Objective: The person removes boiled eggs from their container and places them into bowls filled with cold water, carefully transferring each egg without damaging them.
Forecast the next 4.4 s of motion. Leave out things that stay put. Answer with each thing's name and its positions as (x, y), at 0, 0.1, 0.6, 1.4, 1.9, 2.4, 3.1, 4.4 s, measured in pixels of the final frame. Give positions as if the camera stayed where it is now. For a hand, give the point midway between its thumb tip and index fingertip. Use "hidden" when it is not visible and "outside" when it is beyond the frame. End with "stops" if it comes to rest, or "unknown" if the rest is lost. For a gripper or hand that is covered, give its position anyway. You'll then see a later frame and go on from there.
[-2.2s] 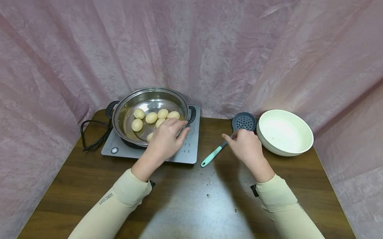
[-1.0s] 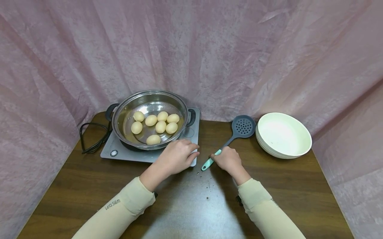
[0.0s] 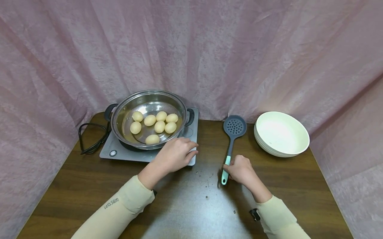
gray slotted spoon with mint handle: (232, 140) (232, 141) (239, 140) (231, 127) (228, 114) (224, 92) (204, 89) (188, 92)
left hand: (196, 149) (196, 149) (193, 146) (170, 125) (147, 114) (115, 101) (101, 101) (106, 112)
right hand: (226, 170) (229, 169) (242, 165) (257, 150) (258, 138) (252, 121) (238, 113) (219, 107)

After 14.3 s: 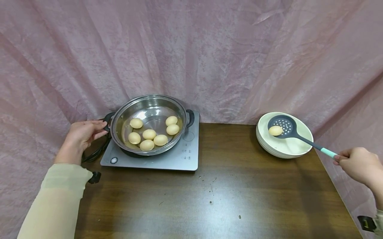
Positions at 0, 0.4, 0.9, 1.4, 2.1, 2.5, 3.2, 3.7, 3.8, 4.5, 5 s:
gray slotted spoon with mint handle: hidden (303, 134) (304, 133) (304, 131) (303, 130) (305, 127) (281, 116) (243, 108) (235, 108) (188, 102) (183, 103)
pale boiled egg: hidden (279, 130) (279, 129) (279, 127) (265, 139) stops

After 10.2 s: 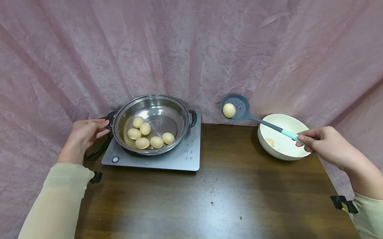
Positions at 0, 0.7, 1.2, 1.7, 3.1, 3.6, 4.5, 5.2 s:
gray slotted spoon with mint handle: (253, 118) (284, 123) (304, 133) (307, 139) (305, 136) (306, 135) (292, 128) (247, 117)
pale boiled egg: (229, 110) (259, 112) (279, 119) (280, 128) (279, 131) (274, 137) stops
right hand: (294, 138) (324, 147) (342, 157) (344, 160) (336, 157) (337, 158) (327, 152) (287, 137)

